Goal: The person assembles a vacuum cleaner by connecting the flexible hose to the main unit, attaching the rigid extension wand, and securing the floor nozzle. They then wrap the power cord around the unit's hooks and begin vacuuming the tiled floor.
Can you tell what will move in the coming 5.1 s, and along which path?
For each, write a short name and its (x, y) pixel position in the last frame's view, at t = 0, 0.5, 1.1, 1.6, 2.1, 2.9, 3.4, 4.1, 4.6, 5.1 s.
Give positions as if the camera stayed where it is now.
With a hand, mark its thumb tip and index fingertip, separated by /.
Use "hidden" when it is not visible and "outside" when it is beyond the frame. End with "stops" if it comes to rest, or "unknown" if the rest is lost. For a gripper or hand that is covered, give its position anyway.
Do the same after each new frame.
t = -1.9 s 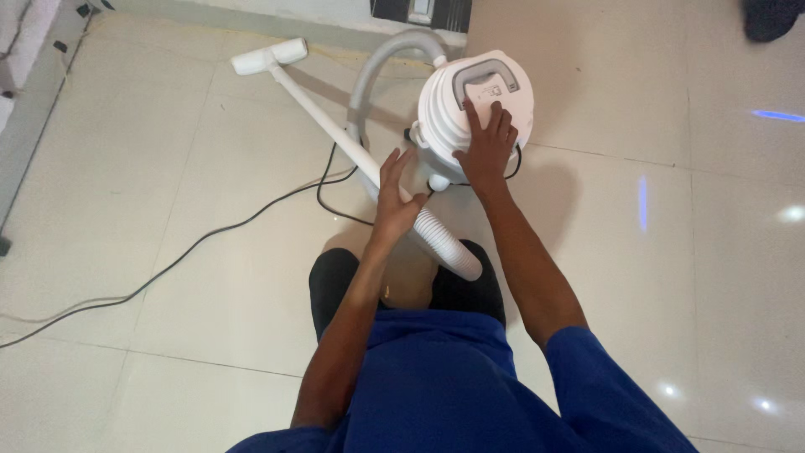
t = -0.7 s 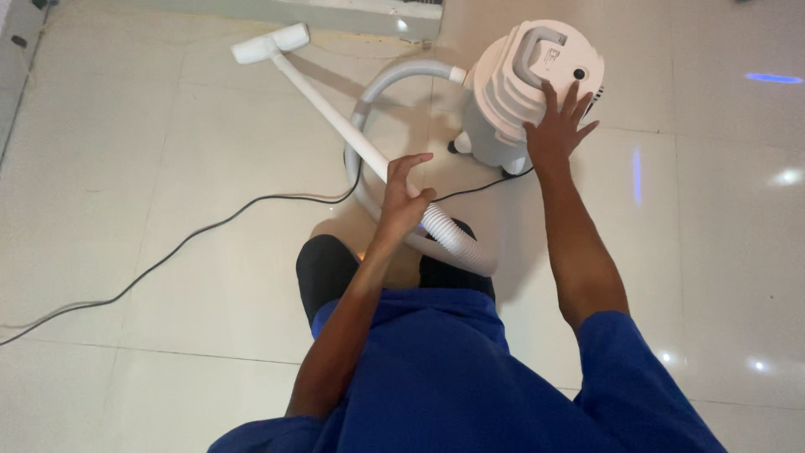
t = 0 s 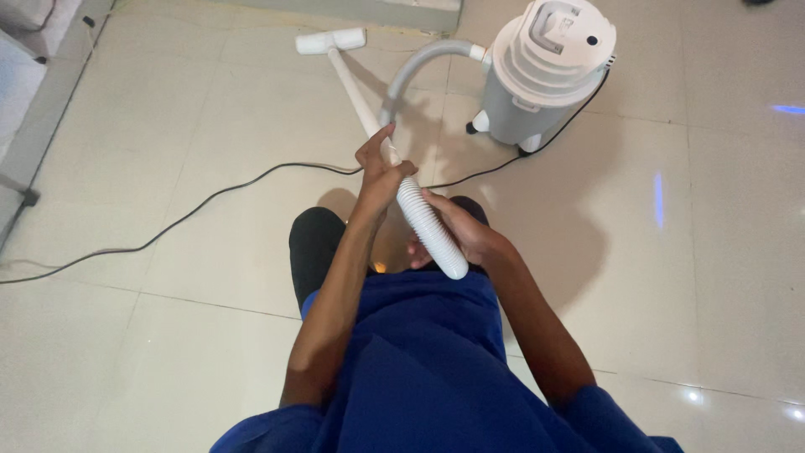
white vacuum wand with floor nozzle and hose: (367, 118) (326, 101) (308, 56) (284, 33) (248, 25) outside outside outside outside outside
left hand: (410, 169)/(390, 126) (376, 156)/(353, 126) (353, 129)/(332, 122) (343, 111)/(321, 106) (317, 101)/(306, 107) (312, 75)/(285, 85) (319, 75)/(294, 79) (372, 75)/(348, 93) (364, 88)/(343, 90) (344, 67)/(330, 75)
right hand: (427, 188)/(408, 223) (369, 191)/(368, 211) (331, 179)/(351, 158) (311, 158)/(353, 118) (264, 66)/outside (259, 27)/outside (290, 62)/outside (327, 34)/outside (301, 26)/outside (319, 64)/outside

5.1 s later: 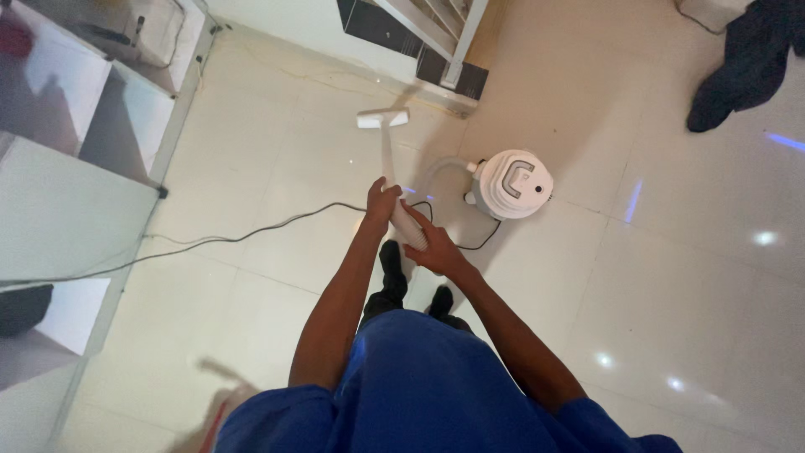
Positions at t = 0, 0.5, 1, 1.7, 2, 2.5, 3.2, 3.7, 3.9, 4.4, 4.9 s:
white vacuum wand with floor nozzle and hose: (389, 169) (370, 200) (345, 201) (336, 193) (357, 195) (423, 190) (471, 172) (464, 153) (465, 154) (461, 163) (439, 175)
left hand: (398, 191)/(385, 179) (397, 211)/(379, 204) (377, 216)/(361, 209) (372, 215)/(359, 207) (388, 218)/(373, 211) (442, 216)/(422, 206) (479, 211)/(455, 195) (461, 196)/(447, 180) (462, 199)/(453, 186) (466, 204)/(452, 190) (455, 212)/(433, 200)
right hand: (404, 249)/(405, 202) (411, 271)/(405, 226) (392, 273)/(382, 235) (382, 275)/(380, 237) (400, 275)/(400, 241) (461, 268)/(459, 238) (500, 252)/(501, 227) (487, 228)/(487, 206) (487, 228)/(486, 205) (490, 235)/(486, 212) (481, 248)/(477, 224)

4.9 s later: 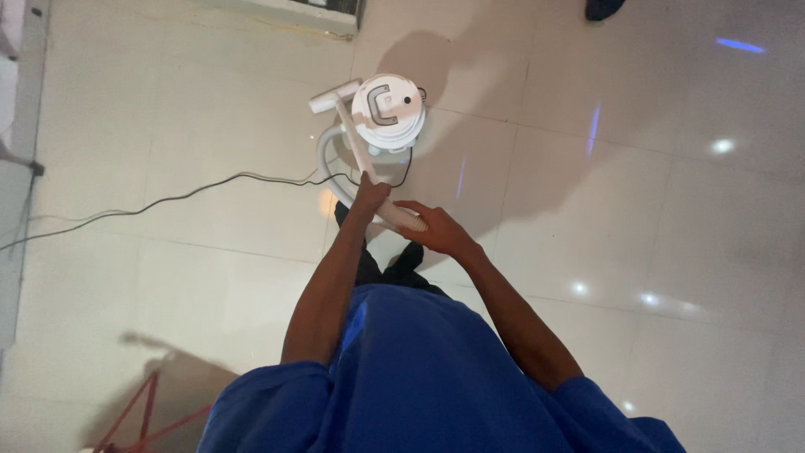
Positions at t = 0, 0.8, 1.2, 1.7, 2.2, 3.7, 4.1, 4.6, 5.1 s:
white vacuum wand with floor nozzle and hose: (357, 147) (318, 177) (310, 178) (327, 179) (342, 202) (291, 131) (293, 156) (303, 160) (279, 109)
left hand: (386, 186)/(365, 173) (345, 204)/(332, 191) (339, 198)/(325, 191) (354, 198)/(340, 193) (368, 210)/(354, 205) (338, 159)/(314, 154) (333, 175)/(315, 164) (335, 179)/(318, 165) (319, 142)/(300, 134)
right hand: (398, 231)/(396, 203) (352, 264)/(349, 232) (345, 265)/(341, 231) (367, 258)/(355, 224) (398, 266)/(378, 229) (334, 211)/(329, 175) (337, 237)/(328, 196) (339, 235)/(332, 199) (306, 182)/(308, 152)

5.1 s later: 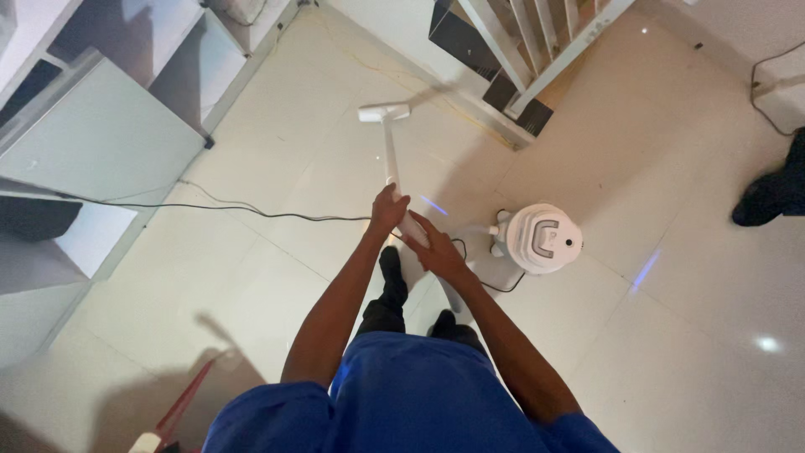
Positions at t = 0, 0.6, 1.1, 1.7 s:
white vacuum wand with floor nozzle and hose: (391, 164) (395, 160) (391, 188) (383, 156)
right hand: (403, 237)/(410, 211) (404, 238)/(415, 206) (405, 267)/(407, 226) (399, 241)/(402, 205)

